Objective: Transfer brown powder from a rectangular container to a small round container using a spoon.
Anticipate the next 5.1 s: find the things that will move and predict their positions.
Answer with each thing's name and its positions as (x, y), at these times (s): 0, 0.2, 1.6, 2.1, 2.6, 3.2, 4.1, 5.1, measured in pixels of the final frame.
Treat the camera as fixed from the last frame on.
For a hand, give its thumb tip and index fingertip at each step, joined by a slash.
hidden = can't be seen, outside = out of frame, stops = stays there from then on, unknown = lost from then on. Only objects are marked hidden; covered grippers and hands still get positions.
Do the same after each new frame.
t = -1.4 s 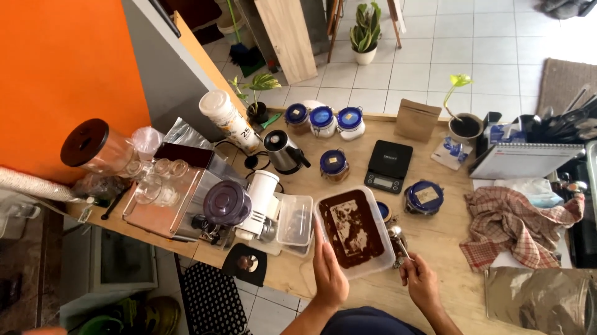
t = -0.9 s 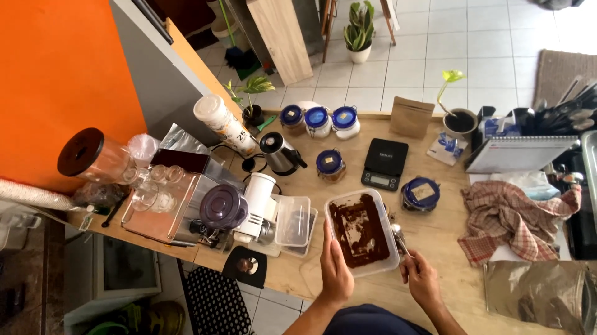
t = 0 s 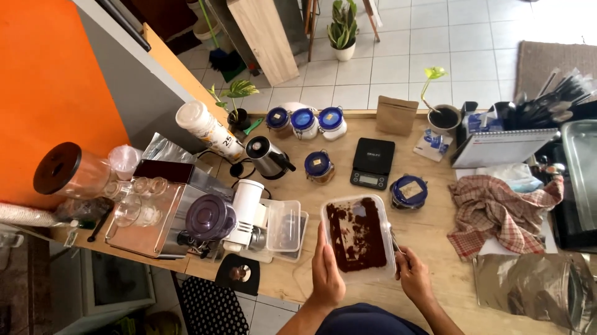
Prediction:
rectangular plastic container of brown powder: (357, 237) (357, 237) (346, 236) (350, 237) (362, 243) (361, 243) (354, 231) (348, 225)
metal measuring spoon: (394, 242) (394, 242) (401, 234) (424, 222) (404, 223) (382, 233) (359, 263) (355, 249)
left hand: (329, 249)/(325, 221) (327, 247)/(323, 220) (317, 244)/(315, 220) (321, 246)/(319, 220) (334, 249)/(333, 222) (334, 248)/(334, 220) (330, 243)/(322, 218) (325, 237)/(320, 212)
right hand: (398, 256)/(395, 249) (399, 257)/(395, 251) (417, 244)/(407, 236) (437, 236)/(434, 225) (425, 239)/(428, 232) (392, 246)/(384, 241) (366, 259)/(360, 258) (365, 254)/(355, 250)

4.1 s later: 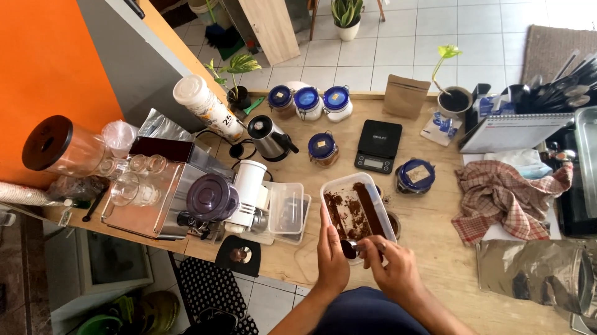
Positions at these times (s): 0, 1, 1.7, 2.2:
rectangular plastic container of brown powder: (356, 216) (350, 210) (360, 221) (334, 227)
metal measuring spoon: (360, 248) (356, 234) (373, 236) (400, 221)
left hand: (331, 228)/(323, 203) (327, 222)/(321, 197) (337, 228)/(333, 205) (311, 232)/(311, 212)
right hand: (367, 244)/(361, 244) (367, 240)/(356, 235) (389, 223)/(378, 232) (417, 225)/(410, 218)

